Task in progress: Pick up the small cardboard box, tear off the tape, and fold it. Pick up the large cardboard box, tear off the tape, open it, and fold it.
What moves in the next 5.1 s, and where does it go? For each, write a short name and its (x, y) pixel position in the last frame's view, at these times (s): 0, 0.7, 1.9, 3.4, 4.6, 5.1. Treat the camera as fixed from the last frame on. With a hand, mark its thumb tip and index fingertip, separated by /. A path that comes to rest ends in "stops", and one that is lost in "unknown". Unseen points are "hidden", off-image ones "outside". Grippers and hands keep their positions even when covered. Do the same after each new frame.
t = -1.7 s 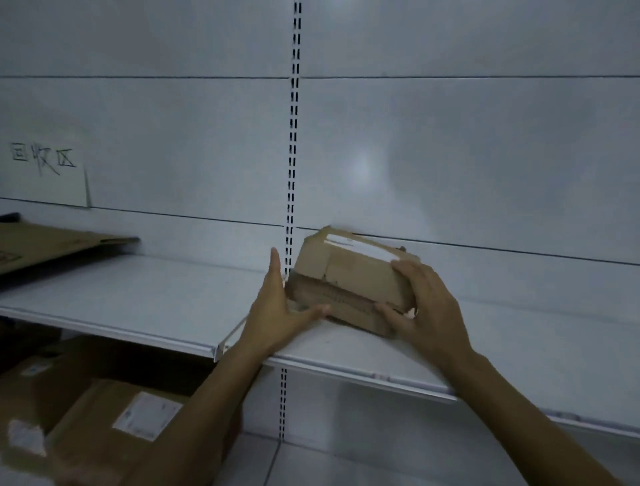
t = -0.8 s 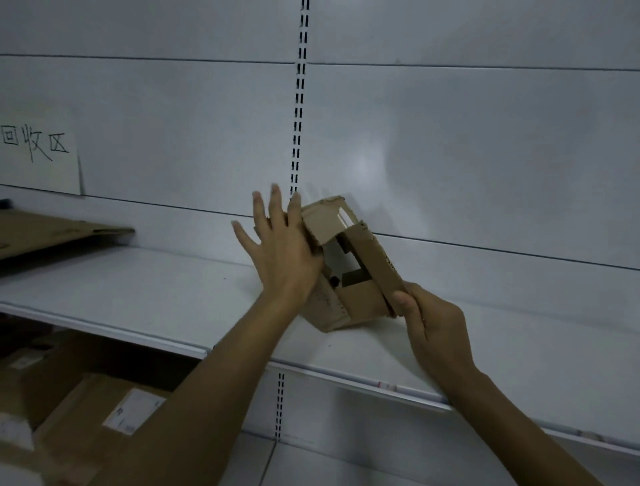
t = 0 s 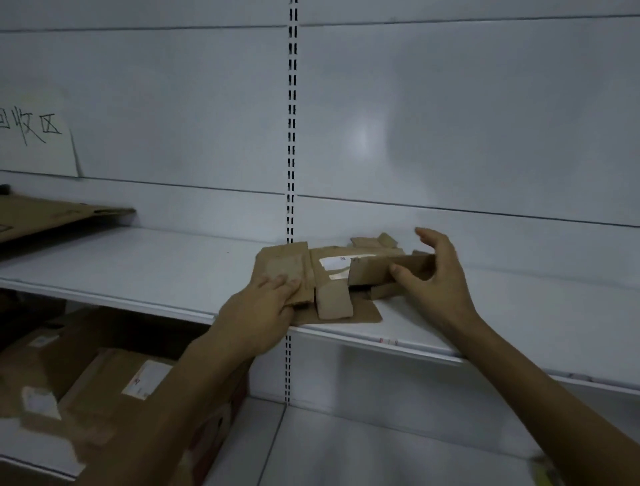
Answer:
small brown cardboard box: (330, 281) (250, 270) (27, 197) (164, 219) (107, 206) (107, 206)
large cardboard box with red print: (150, 396) (150, 396) (150, 396) (150, 396) (150, 396) (99, 382)
left hand: (290, 296)/(299, 272) (193, 291)/(235, 243) outside outside (46, 463)/(79, 424) outside/(114, 411)
right hand: (392, 265)/(410, 229) (285, 324)/(265, 267) outside outside (39, 480)/(87, 432) (130, 405)/(151, 368)

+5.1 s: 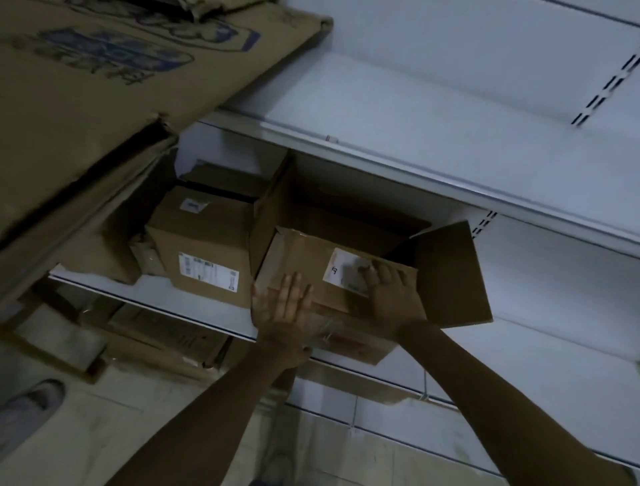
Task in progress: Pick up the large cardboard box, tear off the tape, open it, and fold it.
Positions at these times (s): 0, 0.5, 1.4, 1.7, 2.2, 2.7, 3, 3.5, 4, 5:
large cardboard box with red print: (345, 281) (347, 278) outside hidden hidden outside hidden outside hidden hidden
left hand: (310, 366)/(305, 294) (322, 333)/(303, 298) outside unknown
right hand: (355, 300)/(360, 261) (362, 277)/(376, 257) outside unknown

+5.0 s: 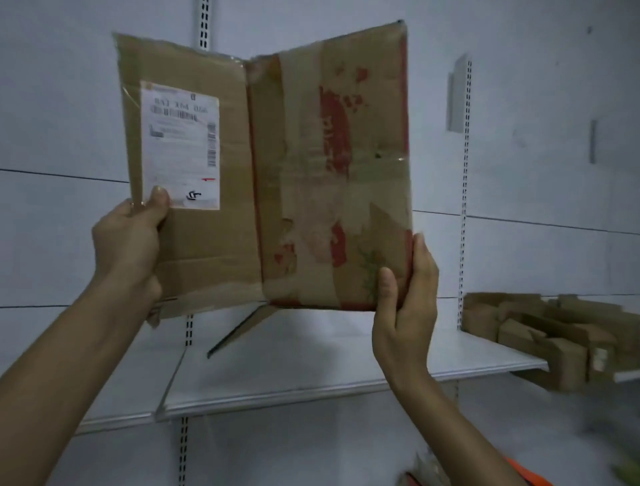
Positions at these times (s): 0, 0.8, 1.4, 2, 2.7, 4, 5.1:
large cardboard box with red print: (300, 180) (267, 287) (246, 291) (249, 292) (253, 290) (248, 291) (239, 280)
left hand: (165, 185)/(173, 189) (189, 291)/(198, 294) (180, 325)/(188, 313) (175, 340)/(190, 333) (180, 333)/(190, 325) (143, 308)/(163, 307) (135, 280)/(154, 282)
right hand: (391, 266)/(420, 232) (236, 306)/(255, 264) (233, 318)/(254, 285) (243, 329)/(257, 305) (248, 308)/(273, 281) (226, 305)/(239, 283) (253, 272)/(249, 265)

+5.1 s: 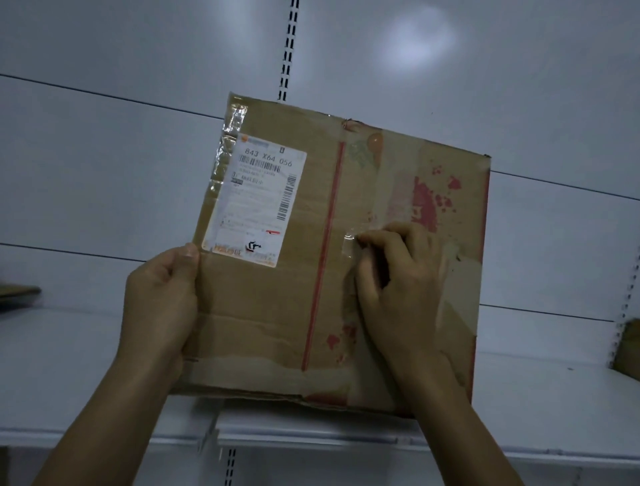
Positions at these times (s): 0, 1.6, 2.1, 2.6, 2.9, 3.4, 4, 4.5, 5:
large cardboard box with red print: (345, 261) hidden (253, 280) (256, 266) (406, 278) (409, 270) (392, 286) (384, 278) (369, 280)

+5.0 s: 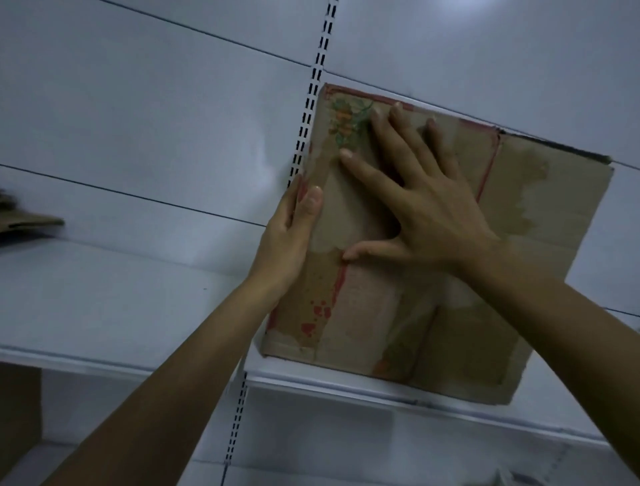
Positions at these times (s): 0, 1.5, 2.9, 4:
large cardboard box with red print: (420, 246) (224, 202) (299, 264) (285, 262)
left hand: (315, 188)/(312, 168) (17, 211)/(52, 225) (297, 193)/(243, 209) (299, 201)/(250, 210)
right hand: (342, 239)/(351, 141) (178, 340)/(198, 243) (286, 322)/(292, 306) (287, 324)/(289, 321)

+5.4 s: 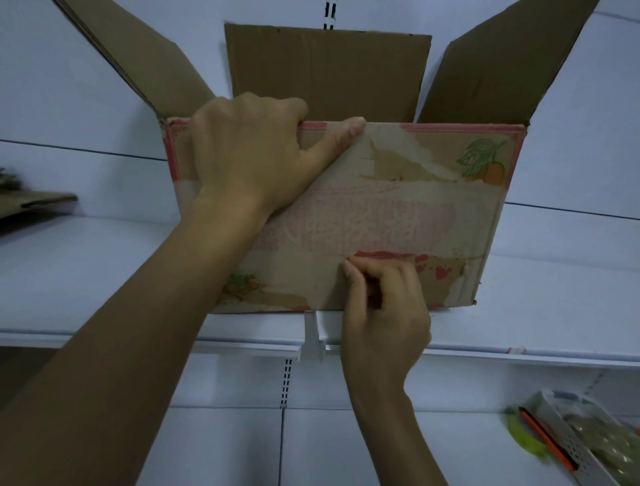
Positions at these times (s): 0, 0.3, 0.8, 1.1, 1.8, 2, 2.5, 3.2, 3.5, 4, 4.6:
large cardboard box with red print: (345, 205) (347, 202) (351, 206) (404, 141) (405, 213) (392, 206) (416, 196) (418, 191) (418, 194) (411, 190) (420, 188)
strip of clear packing tape: (332, 281) (310, 297) (326, 298) (386, 258) outside (364, 274) (431, 325) (535, 329) stops
left hand: (364, 119)/(295, 139) (359, 120)/(290, 142) (353, 112)/(291, 132) (381, 228)/(374, 127) outside outside (405, 184)/(399, 85) (394, 183)/(401, 77) (427, 217)/(403, 93) (432, 250)/(407, 101) (454, 258)/(422, 97)
right hand: (354, 261)/(351, 262) (335, 304)/(335, 313) (335, 288)/(335, 303) (406, 231)/(393, 250) (491, 48)/(453, 80) (329, 306)/(319, 283) (407, 420)/(385, 409) outside (428, 236)/(435, 216) (425, 268)/(467, 195) (595, 217)/(600, 232)

